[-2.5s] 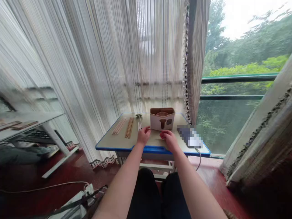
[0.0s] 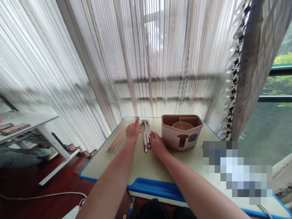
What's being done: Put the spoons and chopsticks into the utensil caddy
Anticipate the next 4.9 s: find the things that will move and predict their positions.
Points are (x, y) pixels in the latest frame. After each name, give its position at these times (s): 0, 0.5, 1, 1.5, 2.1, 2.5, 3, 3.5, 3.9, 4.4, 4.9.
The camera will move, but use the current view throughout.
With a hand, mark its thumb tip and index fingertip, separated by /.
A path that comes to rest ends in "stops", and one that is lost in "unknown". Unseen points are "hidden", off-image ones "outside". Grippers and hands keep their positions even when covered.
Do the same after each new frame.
steel soup ladle: (146, 133) (145, 133) (145, 132) (142, 127) (140, 121) (140, 119) (142, 117) (158, 102) (193, 92) (205, 100) (196, 106)
right hand: (151, 135)/(149, 131) (148, 140)/(147, 133) (149, 140)/(148, 132) (147, 140)/(144, 134) (147, 138)/(145, 134) (146, 137)/(145, 134) (145, 136)/(145, 132) (160, 130)/(159, 124) (194, 117)/(192, 112) (203, 118)/(202, 114) (193, 121)/(190, 118)

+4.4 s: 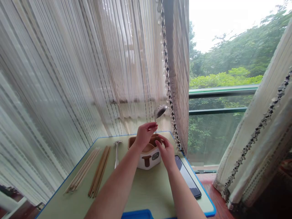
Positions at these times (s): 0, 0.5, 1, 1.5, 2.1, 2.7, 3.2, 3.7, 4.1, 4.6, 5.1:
steel soup ladle: (156, 127) (149, 133) (141, 135) (138, 135) (137, 142) (140, 138) (143, 140) (147, 145) (145, 140) (146, 139) (144, 140)
left hand: (158, 127)/(158, 124) (150, 133)/(151, 131) (141, 136)/(141, 134) (137, 138)/(138, 134) (137, 135)/(140, 135) (142, 133)/(143, 128) (147, 139)/(150, 129) (150, 144)/(153, 134) (150, 137)/(151, 132) (153, 137)/(151, 129) (153, 140)/(148, 129)
right hand: (158, 140)/(159, 136) (151, 144)/(150, 140) (150, 149)/(148, 143) (142, 156)/(145, 144) (143, 156)/(144, 146) (143, 156)/(144, 147) stops

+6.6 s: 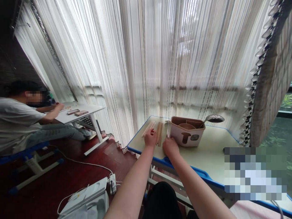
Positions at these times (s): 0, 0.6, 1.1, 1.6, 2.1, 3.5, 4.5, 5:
slotted steel ladle: (168, 131) (168, 136) (168, 135) (168, 134) (168, 136) (168, 134) (188, 119) (219, 123)
left hand: (155, 130)/(154, 129) (156, 132)/(156, 133) (156, 133)/(157, 134) (157, 134)/(158, 135) (157, 134)/(158, 135) (158, 133)/(158, 134) (196, 110)/(194, 110) (233, 114)/(235, 114)
right hand: (165, 142)/(164, 142) (167, 143)/(168, 143) (168, 144)/(168, 146) (174, 143)/(171, 139) (172, 143)/(170, 144) (173, 140)/(172, 139) (191, 133)/(190, 131) (222, 131)/(218, 127)

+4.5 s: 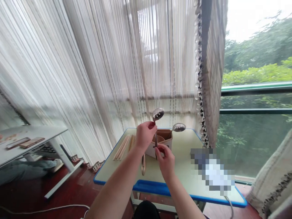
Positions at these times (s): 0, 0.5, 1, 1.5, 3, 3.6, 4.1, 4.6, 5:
steel soup ladle: (172, 131) (172, 131) (172, 131) (172, 131) (168, 130) (163, 127) stops
slotted steel ladle: (156, 133) (181, 132) (183, 133) (181, 136) (183, 137) (190, 132) (178, 117) (173, 124) (172, 124)
left hand: (157, 126)/(157, 126) (187, 125)/(188, 124) (190, 127)/(188, 124) (186, 125)/(182, 121) (175, 130)/(173, 124) (171, 126)/(170, 122) (165, 125)/(164, 121) stops
right hand: (158, 149)/(157, 146) (183, 141)/(180, 136) (185, 140)/(182, 136) (185, 141)/(182, 136) (185, 142)/(183, 139) (189, 135)/(188, 133) (178, 119)/(176, 117) (172, 127)/(172, 126) (172, 128)/(171, 127)

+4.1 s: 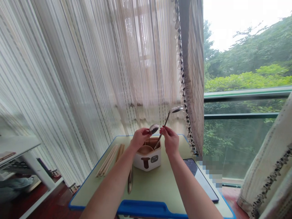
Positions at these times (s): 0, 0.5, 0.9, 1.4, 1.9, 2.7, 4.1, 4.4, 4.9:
steel soup ladle: (149, 136) (149, 136) (151, 135) (151, 136) (152, 137) (159, 136) stops
slotted steel ladle: (165, 126) (161, 132) (160, 133) (162, 138) (163, 143) (160, 136) stops
slotted steel ladle: (130, 179) (130, 179) (130, 179) (130, 179) (130, 179) (130, 179) (130, 179) (130, 179) (125, 170)
left hand: (152, 134)/(151, 131) (152, 136)/(151, 132) (153, 134)/(152, 130) (153, 135)/(152, 131) (156, 137)/(155, 133) (163, 136)/(162, 132) (119, 151)/(118, 146) (119, 164)/(120, 159) (118, 162)/(119, 159)
right hand: (164, 129)/(163, 126) (159, 137)/(159, 135) (160, 138)/(159, 136) (161, 138)/(160, 136) (171, 138)/(172, 131) (173, 135)/(173, 129) (153, 156)/(154, 150) (128, 174)/(131, 168) (131, 172)/(132, 173)

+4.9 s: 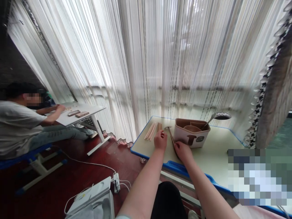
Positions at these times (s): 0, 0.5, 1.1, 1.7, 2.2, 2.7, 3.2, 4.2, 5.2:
steel soup ladle: (209, 122) (209, 122) (209, 122) (209, 122) (209, 122) (209, 122) (209, 122) (209, 122) (193, 117)
slotted steel ladle: (209, 122) (209, 122) (209, 122) (209, 122) (209, 122) (209, 122) (209, 122) (209, 122) (194, 117)
slotted steel ladle: (172, 140) (168, 135) (167, 136) (170, 136) (176, 134) (211, 129) (238, 119) (239, 123) (230, 126)
left hand: (165, 133)/(164, 131) (167, 133)/(166, 130) (166, 133)/(166, 133) (168, 134)/(167, 132) (173, 135)/(172, 132) (208, 129)/(205, 126) (232, 121)/(227, 119) (234, 126)/(229, 121) (207, 116)/(202, 114)
right hand: (175, 145)/(174, 145) (175, 144)/(173, 144) (174, 147)/(172, 145) (174, 147)/(173, 143) (178, 146)/(176, 143) (200, 141)/(196, 137) (223, 129)/(216, 126) (223, 132)/(219, 129) (222, 132)/(218, 131)

